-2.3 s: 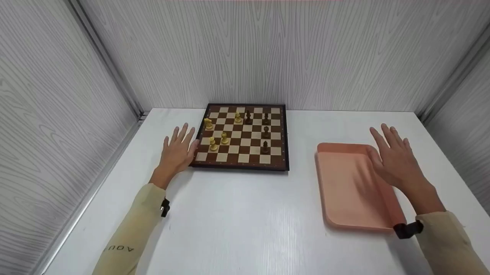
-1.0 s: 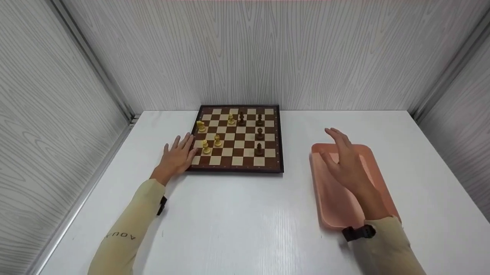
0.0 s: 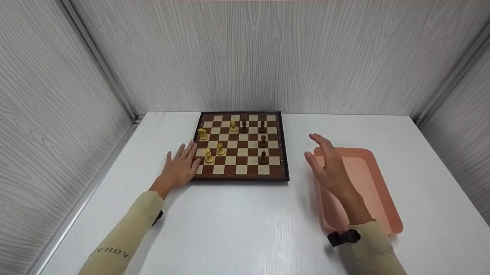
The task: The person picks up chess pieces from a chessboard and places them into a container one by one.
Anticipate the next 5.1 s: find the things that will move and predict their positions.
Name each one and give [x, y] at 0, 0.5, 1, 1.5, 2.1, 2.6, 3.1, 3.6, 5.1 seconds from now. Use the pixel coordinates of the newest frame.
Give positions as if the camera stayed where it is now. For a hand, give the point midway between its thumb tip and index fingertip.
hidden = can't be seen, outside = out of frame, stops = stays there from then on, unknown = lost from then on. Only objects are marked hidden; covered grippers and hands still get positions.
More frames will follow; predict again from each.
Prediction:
right hand: [305, 140] [293, 133] [283, 132] [271, 138] [266, 152] [262, 155] [262, 155] [261, 156] [267, 148]

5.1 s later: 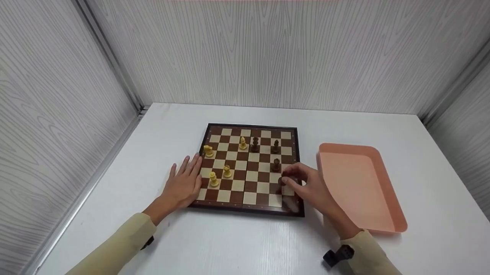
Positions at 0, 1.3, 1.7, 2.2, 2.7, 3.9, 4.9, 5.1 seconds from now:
dark brown chess piece: [283, 180] [329, 156] [337, 156] [345, 156] [347, 159] hidden [360, 157] [360, 157]
right hand: [279, 173] [327, 148] [337, 148] [344, 149] [345, 150] [336, 149] [303, 147] [298, 147]

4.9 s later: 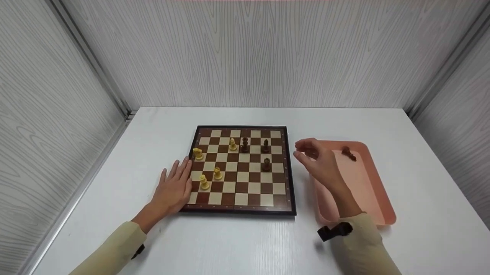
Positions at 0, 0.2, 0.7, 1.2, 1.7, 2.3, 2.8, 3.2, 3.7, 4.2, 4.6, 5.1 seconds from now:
dark brown chess rook: [266, 165] [266, 165] [266, 165] [266, 165] [266, 164] [266, 165] [266, 165] [266, 163] [272, 162] [284, 162] [303, 160] [319, 163]
right hand: [292, 146] [287, 146] [274, 147] [266, 154] [263, 158] [263, 158] [263, 158] [263, 156] [268, 153] [281, 154] [301, 153] [317, 155]

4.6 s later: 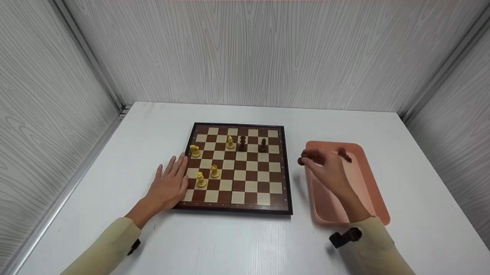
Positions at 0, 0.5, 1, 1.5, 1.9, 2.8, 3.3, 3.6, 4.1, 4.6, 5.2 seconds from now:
dark brown chess rook: [302, 160] [317, 162] [331, 168] [331, 175] stops
right hand: [299, 152] [314, 155] [329, 162] [335, 164] [329, 158] [298, 143] [281, 140] [273, 139] [263, 138] [259, 137] [258, 137]

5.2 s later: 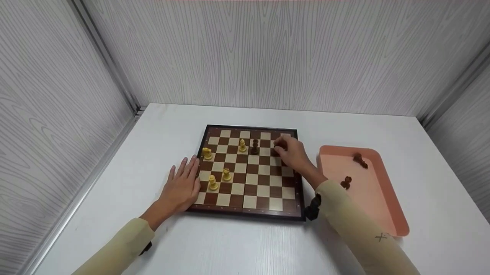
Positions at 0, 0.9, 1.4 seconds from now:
dark brown chess bishop: [276, 150] [281, 148] [286, 148]
right hand: [271, 141] [277, 139] [281, 139]

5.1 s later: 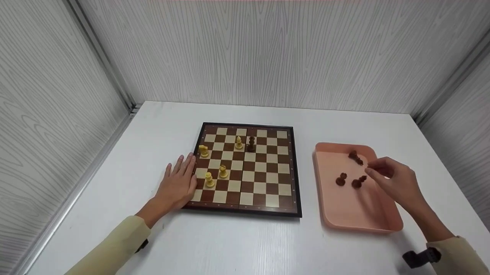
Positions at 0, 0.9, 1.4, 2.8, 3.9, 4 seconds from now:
right hand: [363, 165] [353, 160] [338, 155] [296, 142] [269, 137] [267, 137]

